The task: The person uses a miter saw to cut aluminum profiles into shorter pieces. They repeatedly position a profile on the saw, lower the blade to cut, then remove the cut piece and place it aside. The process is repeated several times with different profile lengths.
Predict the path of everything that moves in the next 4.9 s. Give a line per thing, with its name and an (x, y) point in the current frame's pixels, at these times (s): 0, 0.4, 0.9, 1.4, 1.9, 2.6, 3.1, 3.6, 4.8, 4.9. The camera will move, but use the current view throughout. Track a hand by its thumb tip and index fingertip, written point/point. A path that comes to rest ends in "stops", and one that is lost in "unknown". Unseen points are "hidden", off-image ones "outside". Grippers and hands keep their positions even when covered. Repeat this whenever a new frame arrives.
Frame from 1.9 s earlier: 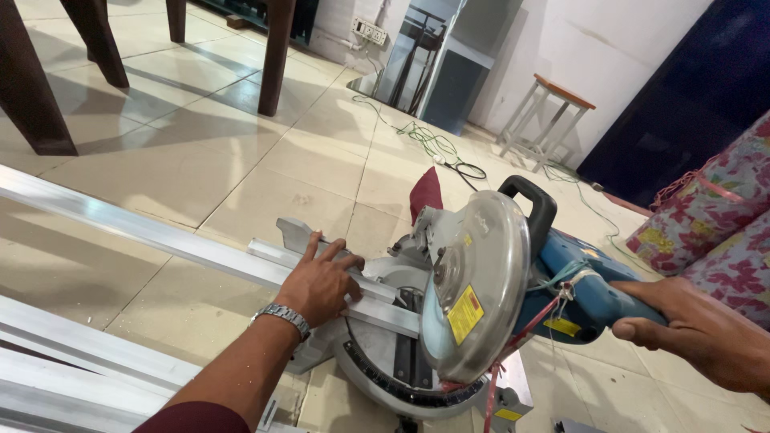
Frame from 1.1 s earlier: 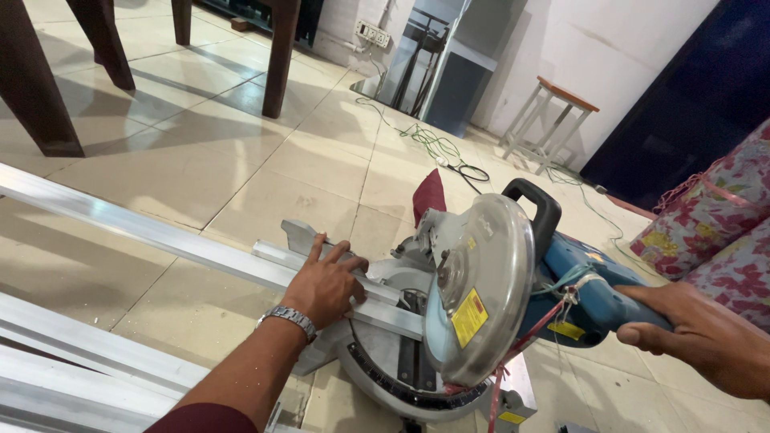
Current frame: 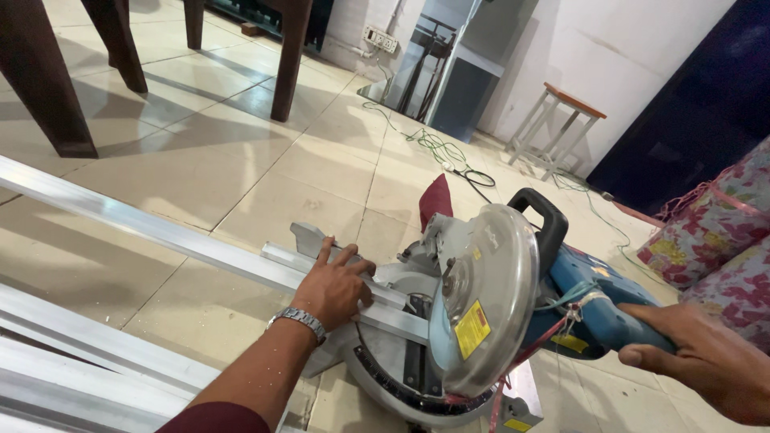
blue and silver miter saw head: (532, 300) (529, 304) (529, 304) (529, 303) (534, 291) (565, 224) (576, 193) stops
long silver aluminum profile: (202, 248) (198, 246) (197, 245) (195, 244) (197, 243) (263, 257) (311, 269) (306, 275) (262, 377) (265, 402)
left hand: (354, 313)/(365, 313) (356, 309)/(365, 310) (358, 306)/(364, 311) (353, 315)/(365, 310) (357, 307)/(364, 311) (383, 320)/(393, 312) (406, 327)/(414, 319) (412, 318)/(416, 318) outside outside
right hand: (611, 342)/(621, 342) (611, 359)/(616, 353) (607, 357)/(612, 354) (611, 355)/(614, 351) (622, 332)/(616, 314) (741, 186)/(721, 184) outside outside unknown

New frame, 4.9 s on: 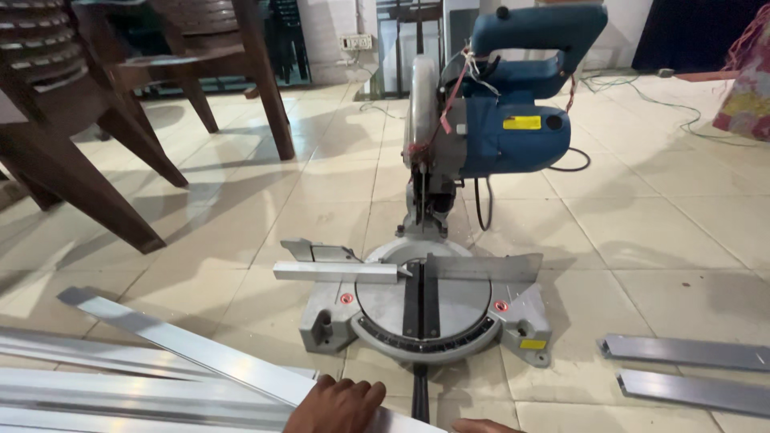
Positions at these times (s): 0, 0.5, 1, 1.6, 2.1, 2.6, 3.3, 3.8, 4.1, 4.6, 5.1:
long silver aluminum profile: (235, 364) (249, 348) (246, 344) (237, 351) (219, 352) (229, 346) (246, 335) (248, 336) (289, 327) stops
left hand: (370, 408)/(370, 391) (381, 424)/(388, 388) (384, 403)/(383, 382) (381, 397)/(389, 377) (380, 398)/(380, 381) (378, 387)/(386, 366) (367, 364)/(374, 338) (366, 363)/(376, 344) (375, 356)/(385, 341) (383, 358)/(387, 339) (384, 358)/(385, 342)
right hand: outside/(440, 416) (465, 429)/(472, 409) (464, 422)/(472, 406) (469, 424)/(472, 406) (466, 418)/(471, 403) (483, 402)/(488, 383) (484, 390)/(495, 356) (490, 396)/(496, 370) (495, 392)/(502, 367) (494, 388)/(498, 366) (499, 383)/(498, 373)

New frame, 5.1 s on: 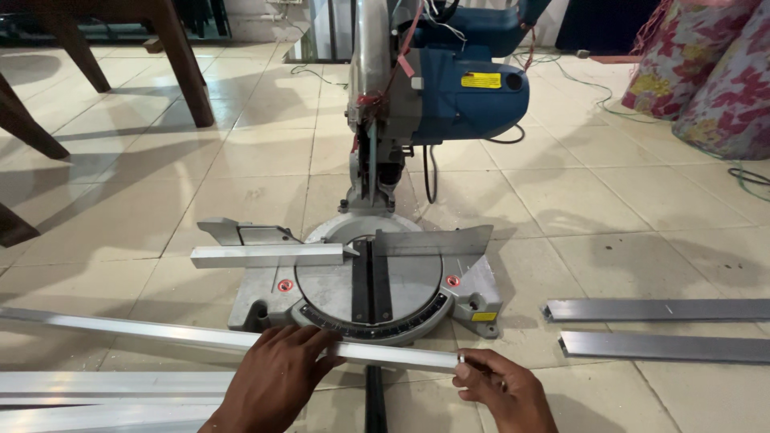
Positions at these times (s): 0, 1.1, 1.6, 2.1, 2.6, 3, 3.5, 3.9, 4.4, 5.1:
long silver aluminum profile: (211, 338) (41, 380) (36, 411) (64, 418) (15, 423) stops
long silver aluminum profile: (676, 346) (676, 346) (676, 346) (676, 346) (658, 346) (645, 355) (616, 366) (607, 371) (498, 415) (485, 421)
left hand: (336, 359)/(336, 338) (195, 397)/(207, 365) (170, 415)/(174, 376) (183, 399)/(195, 365) (258, 372)/(274, 342) (272, 370)/(285, 342) (292, 374)/(307, 346) (295, 375)/(307, 349) (377, 426)/(395, 369) (355, 371)/(351, 395)
right hand: (464, 368)/(460, 356) outside/(399, 398) outside/(410, 410) outside/(458, 400) (601, 356)/(587, 321) (580, 370)/(574, 338) (549, 362)/(553, 342) (547, 377)/(534, 347) (449, 402)/(432, 362) (451, 407)/(440, 364)

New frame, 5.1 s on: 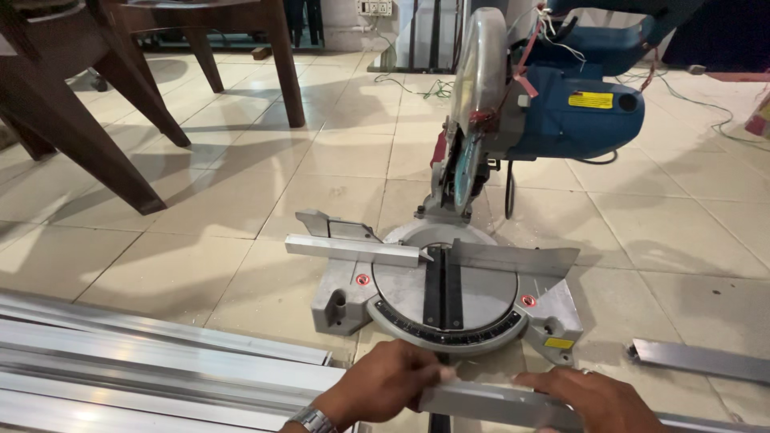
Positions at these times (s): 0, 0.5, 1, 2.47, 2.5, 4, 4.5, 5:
long silver aluminum profile: (638, 421) (645, 415) (578, 364) (427, 321) (427, 320) (419, 306) (313, 274) (312, 260)
left hand: (447, 367)/(437, 390) (435, 373)/(440, 373) (336, 288)/(348, 296) (346, 320)/(357, 287) (344, 320)/(355, 287) (347, 308)/(355, 284) (375, 309)/(381, 287) (392, 305)/(403, 281)
right hand: (531, 424)/(519, 380) (543, 427)/(518, 372) (621, 403)/(621, 364) (562, 365)/(559, 324) (560, 364)/(557, 325) (652, 351)/(680, 334) (567, 349)/(569, 319) (527, 368)/(517, 315)

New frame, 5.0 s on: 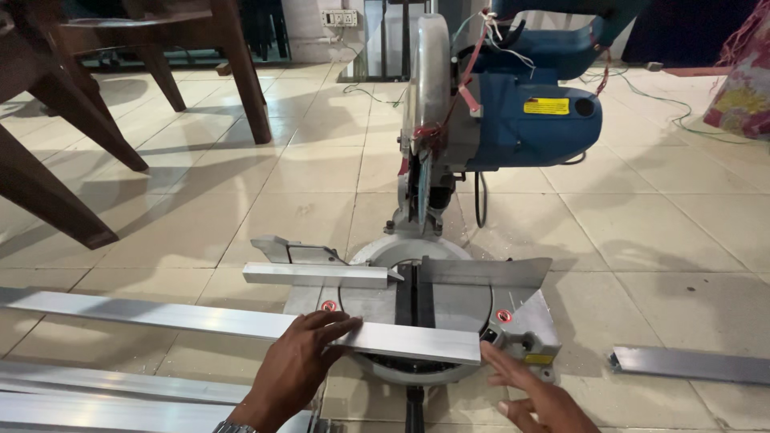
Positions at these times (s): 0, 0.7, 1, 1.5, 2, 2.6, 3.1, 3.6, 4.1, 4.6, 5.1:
blue and silver miter saw head: (507, 91) (507, 91) (507, 91) (507, 91) (507, 91) (507, 91) (507, 91) (495, 165) (494, 217) (492, 223) (498, 221)
long silver aluminum profile: (223, 321) (182, 307) (186, 300) (202, 279) (211, 278) (216, 277) (193, 279) (185, 283) (128, 291) (183, 291) (169, 290)
left hand: (346, 346)/(359, 316) (319, 334)/(339, 317) (309, 322)/(331, 300) (299, 298)/(317, 285) (307, 290)/(320, 288) (337, 298)/(344, 286) (327, 300)/(336, 290) (318, 300)/(327, 291) (299, 297)/(308, 299) (297, 294)/(307, 295) (293, 294)/(301, 300)
right hand: (500, 403)/(487, 342) (461, 379)/(453, 336) (442, 352)/(434, 317) (421, 334)/(413, 304) (408, 315)/(410, 291) (413, 319)/(411, 290) outside (525, 75)/(587, 86) (528, 193)/(549, 205) (511, 215)/(535, 202) (525, 223)/(555, 221)

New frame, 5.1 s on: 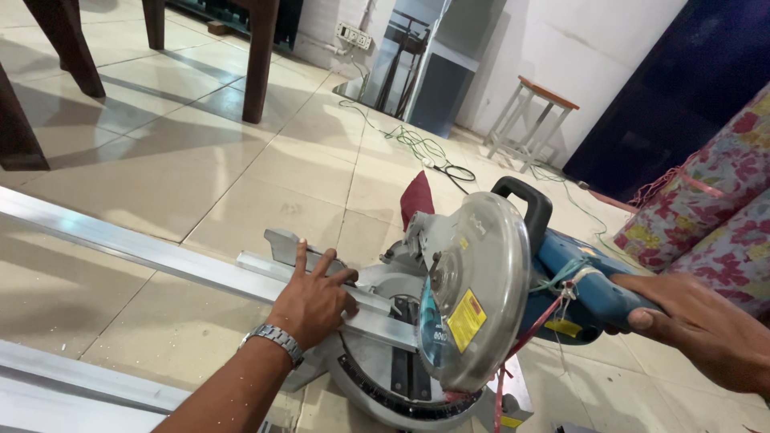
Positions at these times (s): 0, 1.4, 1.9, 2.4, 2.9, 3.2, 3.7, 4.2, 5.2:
right hand: (619, 309)/(611, 309) (617, 319)/(611, 317) (616, 320)/(615, 322) (624, 310)/(612, 303) (611, 319)/(610, 317) (615, 319)/(612, 301) (622, 328)/(611, 313) (631, 287)/(637, 293) (606, 322)/(611, 308)

